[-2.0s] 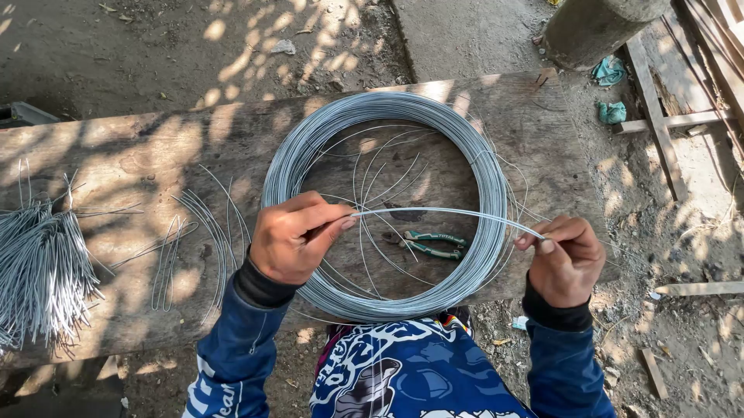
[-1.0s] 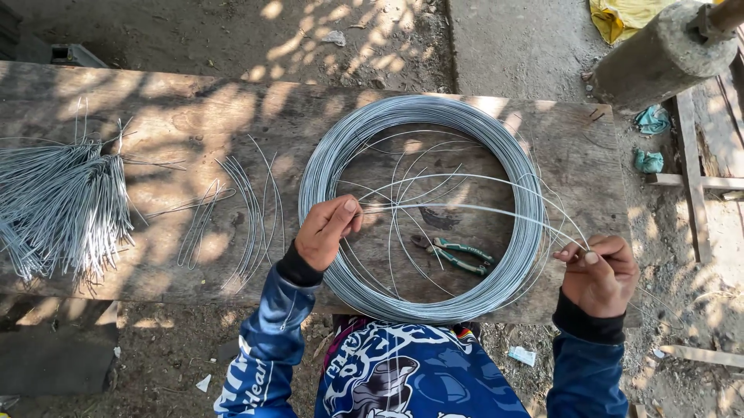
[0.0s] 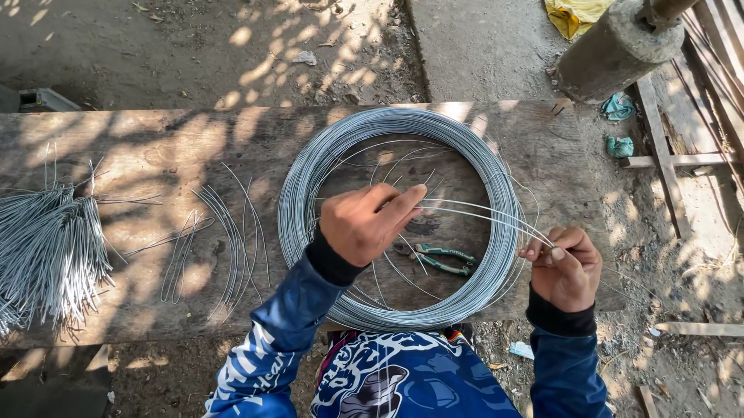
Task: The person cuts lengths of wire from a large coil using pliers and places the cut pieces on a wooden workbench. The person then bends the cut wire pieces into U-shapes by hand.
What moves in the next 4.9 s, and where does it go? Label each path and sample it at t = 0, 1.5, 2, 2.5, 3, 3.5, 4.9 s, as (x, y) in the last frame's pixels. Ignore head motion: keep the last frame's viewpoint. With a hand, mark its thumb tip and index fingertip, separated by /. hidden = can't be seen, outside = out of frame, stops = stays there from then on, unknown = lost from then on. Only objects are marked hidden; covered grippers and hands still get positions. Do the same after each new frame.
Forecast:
thin silver wire length: (477, 206) (449, 207) (445, 211) (459, 216) (465, 221) (464, 204) (443, 187)
thin silver wire length: (477, 215) (449, 209) (445, 212) (459, 218) (465, 224) (464, 206) (444, 196)
left hand: (416, 208)/(422, 191) (425, 206)/(428, 212) (388, 203)/(394, 206) (382, 202)/(386, 205) (390, 205)/(391, 207) (377, 207)/(384, 204) (323, 229)/(335, 216)
right hand: (555, 255)/(554, 251) (461, 210)/(462, 198) (504, 235)/(502, 233) (520, 255)/(513, 247) (530, 274)/(524, 263) (558, 243)/(554, 245) (566, 232)/(562, 241)

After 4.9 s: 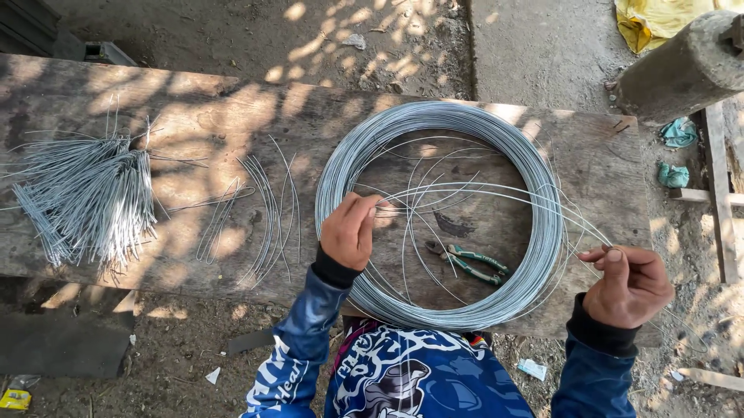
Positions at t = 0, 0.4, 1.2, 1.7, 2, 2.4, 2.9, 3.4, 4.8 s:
thin silver wire length: (494, 185) (487, 183) (468, 179) (469, 180) (468, 171) (468, 171) (472, 171) (470, 171) (460, 169)
thin silver wire length: (494, 194) (487, 190) (469, 187) (470, 187) (469, 176) (469, 175) (474, 175) (471, 177) (468, 182)
left hand: (367, 209)/(379, 199) (370, 206)/(376, 208) (372, 198)/(374, 191) (378, 197)/(380, 190) (372, 190)/(378, 182) (375, 190)/(381, 184) (378, 189)/(384, 184) (379, 190)/(384, 185) (358, 195)/(353, 195)
right hand: (617, 248)/(611, 257) (616, 250)/(610, 257) (559, 237)/(558, 240) (555, 241)/(553, 243) (556, 238)/(554, 240) (563, 237)/(560, 239) (566, 235)/(563, 238) (565, 237)/(563, 239) (547, 232)/(549, 230)

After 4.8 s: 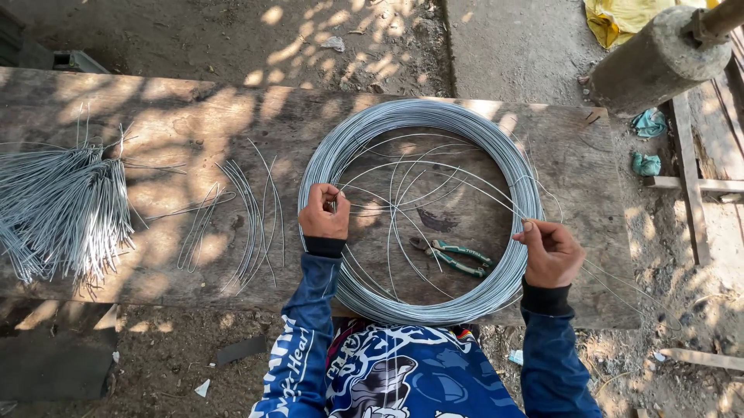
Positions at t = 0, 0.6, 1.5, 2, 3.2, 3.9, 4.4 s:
green-handled pliers: (455, 255) (455, 255) (458, 275) (476, 292) (425, 275) stops
thin silver wire length: (439, 164) (449, 156) (451, 152) (456, 160) (481, 249) stops
thin silver wire length: (448, 175) (450, 193) (420, 190) stops
left hand: (340, 194)/(334, 195) (345, 200)/(342, 200) (335, 201)/(330, 201) (337, 204)/(333, 206) (397, 248)/(398, 251) stops
right hand: (527, 221)/(528, 220) (514, 224)/(511, 226) (467, 288)/(480, 284) (477, 315)/(459, 309) (422, 302)/(432, 303) (421, 295)/(432, 300) (421, 296)/(433, 302)

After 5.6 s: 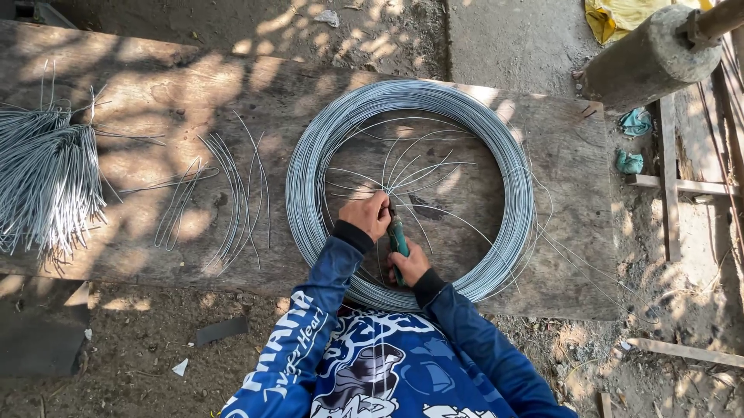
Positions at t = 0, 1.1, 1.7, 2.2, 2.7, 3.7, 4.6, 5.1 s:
green-handled pliers: (398, 236) (399, 237) (407, 237) (420, 227) (421, 228) (442, 238) (448, 240) (448, 240)
thin silver wire length: (465, 223) (468, 228) (480, 245) (496, 240) (512, 237) (418, 190) (417, 253) (413, 230)
left hand: (386, 210)/(382, 205) (388, 211)/(386, 207) (452, 227)/(446, 221) (473, 226)/(467, 225) (488, 233)/(478, 230) (384, 236)/(397, 237) (411, 256)/(409, 275) (401, 223)/(423, 218)
right hand: (388, 256)/(387, 256) (385, 255)/(389, 260) (388, 250)/(391, 252) (384, 256)/(388, 251) (397, 265)/(403, 256) (439, 258)/(451, 234) (418, 252)/(419, 238) (430, 239)/(420, 228)

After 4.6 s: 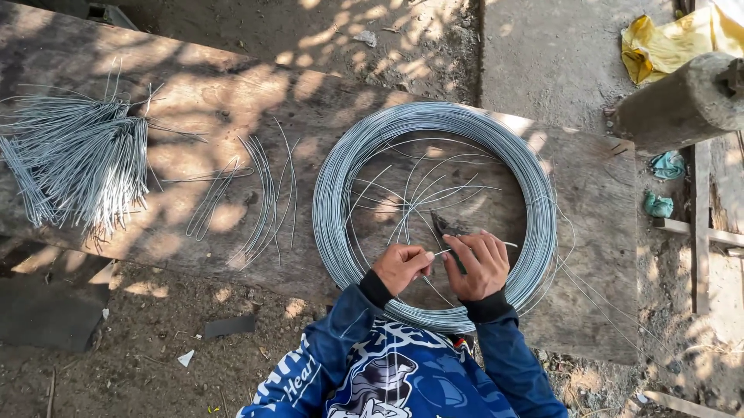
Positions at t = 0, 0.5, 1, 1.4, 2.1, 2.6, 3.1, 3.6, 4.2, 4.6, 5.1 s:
thin silver wire length: (442, 253) (439, 231) (425, 268) (425, 261) (408, 264) (406, 266) (417, 267) (414, 269) (423, 281) (449, 298) (460, 314)
left hand: (435, 256)/(431, 274) (429, 223)/(450, 222) (416, 203)/(438, 232) (408, 209)/(428, 221) (390, 204)/(404, 227) (380, 195)/(395, 221) (401, 195)/(406, 226) (418, 193)/(419, 224) (420, 201)/(422, 233) (427, 238)/(450, 254) (460, 254)/(466, 278)
right hand: (443, 251)/(445, 239) (455, 241)/(447, 229) (423, 270)/(422, 280) (419, 283)/(407, 288) (408, 291)/(401, 303) (411, 286)/(403, 307) (412, 290)/(415, 317) (405, 295)/(406, 316) (418, 312)/(419, 334) (451, 327)/(454, 348) (450, 357)/(459, 376)

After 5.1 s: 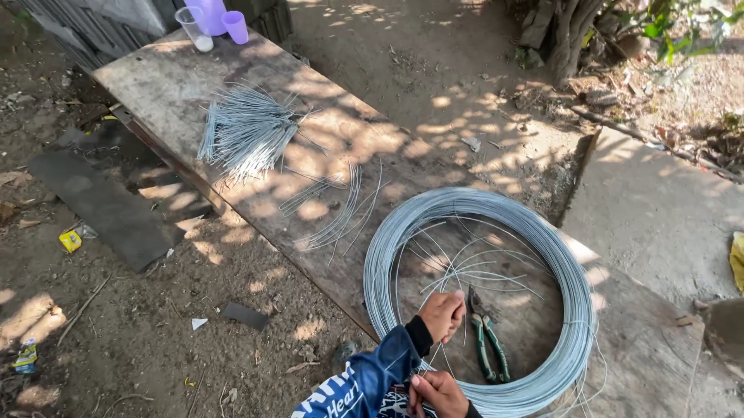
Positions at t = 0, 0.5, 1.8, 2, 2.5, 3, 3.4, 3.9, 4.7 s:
thin silver wire length: (439, 351) (396, 328) (428, 321) (454, 310) (473, 297) (475, 267) stops
thin silver wire length: (491, 275) (491, 275) (491, 275) (491, 275) (476, 259) (462, 321) (441, 320) (458, 318) (472, 318)
left hand: (461, 290)/(457, 315) (392, 258)/(397, 285) (415, 255)/(422, 282) (444, 242)/(442, 270) (443, 261)/(441, 257) (458, 303)/(459, 302) (435, 302)/(434, 300) (452, 297)/(455, 297) (470, 306)/(485, 307)
right hand: (412, 378)/(412, 403) (382, 361)/(389, 387) (423, 344)/(422, 371) (444, 343)/(435, 362) (456, 336)/(446, 332) (491, 305)/(498, 294) (474, 312)/(474, 309) (491, 314)/(490, 309) (490, 310)/(492, 307)

